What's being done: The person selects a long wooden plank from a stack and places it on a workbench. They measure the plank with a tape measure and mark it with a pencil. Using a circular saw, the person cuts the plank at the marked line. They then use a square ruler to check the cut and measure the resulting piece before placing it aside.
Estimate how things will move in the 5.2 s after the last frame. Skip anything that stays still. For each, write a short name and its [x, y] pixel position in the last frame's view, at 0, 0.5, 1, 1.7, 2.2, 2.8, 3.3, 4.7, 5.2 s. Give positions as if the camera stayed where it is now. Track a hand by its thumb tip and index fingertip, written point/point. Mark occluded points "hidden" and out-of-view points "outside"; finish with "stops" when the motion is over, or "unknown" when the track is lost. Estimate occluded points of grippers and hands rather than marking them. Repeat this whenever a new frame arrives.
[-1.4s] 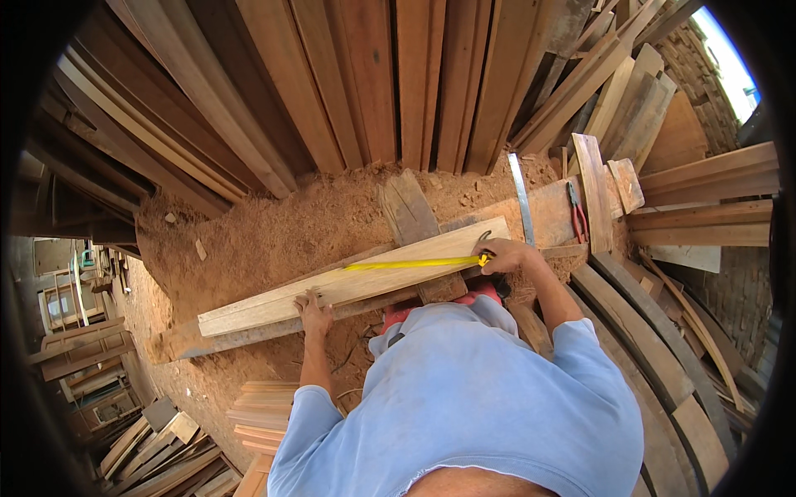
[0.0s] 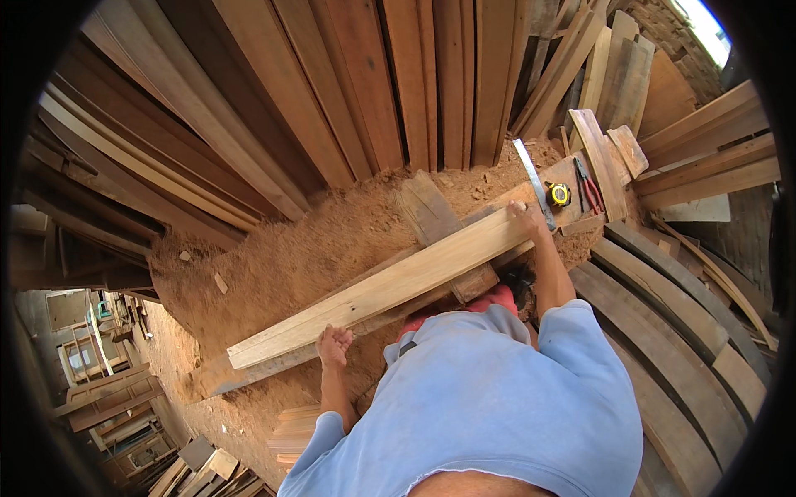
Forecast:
long pale wooden plank: [383, 288] [393, 301] [371, 271] [362, 255] [386, 210] [382, 180] [377, 186] [632, 162] [699, 124]
left hand: [328, 325]/[336, 325] [299, 337]/[309, 315] [260, 312]/[267, 285] [281, 270]/[297, 236] [346, 259]/[370, 212] [359, 245]/[395, 205] [353, 239]/[397, 206] [715, 289]/[719, 188] [755, 161]/[755, 142]
right hand: [510, 203]/[521, 212] [536, 237]/[540, 243] [545, 277]/[545, 268] [522, 359]/[525, 358] [522, 362]/[522, 362] [499, 358]/[503, 357] [512, 351]/[515, 347] [556, 356]/[555, 353] [606, 319]/[602, 317]

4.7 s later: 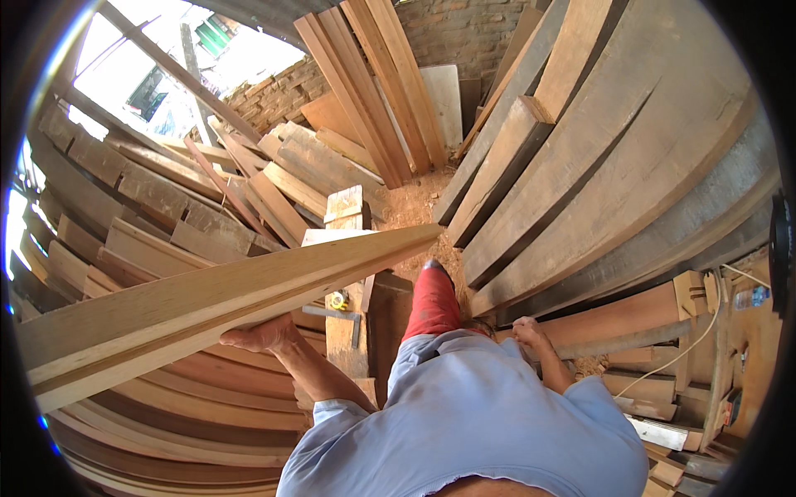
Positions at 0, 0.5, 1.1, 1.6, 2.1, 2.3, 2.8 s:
long pale wooden plank: [259, 290] [300, 143] [362, 135] [364, 93] stops
left hand: [218, 337]/[201, 299] [268, 126]/[266, 110] [356, 118]/[349, 111] [359, 85]/[347, 81] [446, 247]/[447, 241] [428, 280]/[425, 273] [414, 348]/[403, 342]
right hand: [513, 331]/[512, 330] [492, 268]/[492, 269] [497, 266]/[497, 267] [505, 265]/[505, 267] [500, 259]/[498, 262] [494, 257]/[493, 256] [509, 285]/[508, 283]

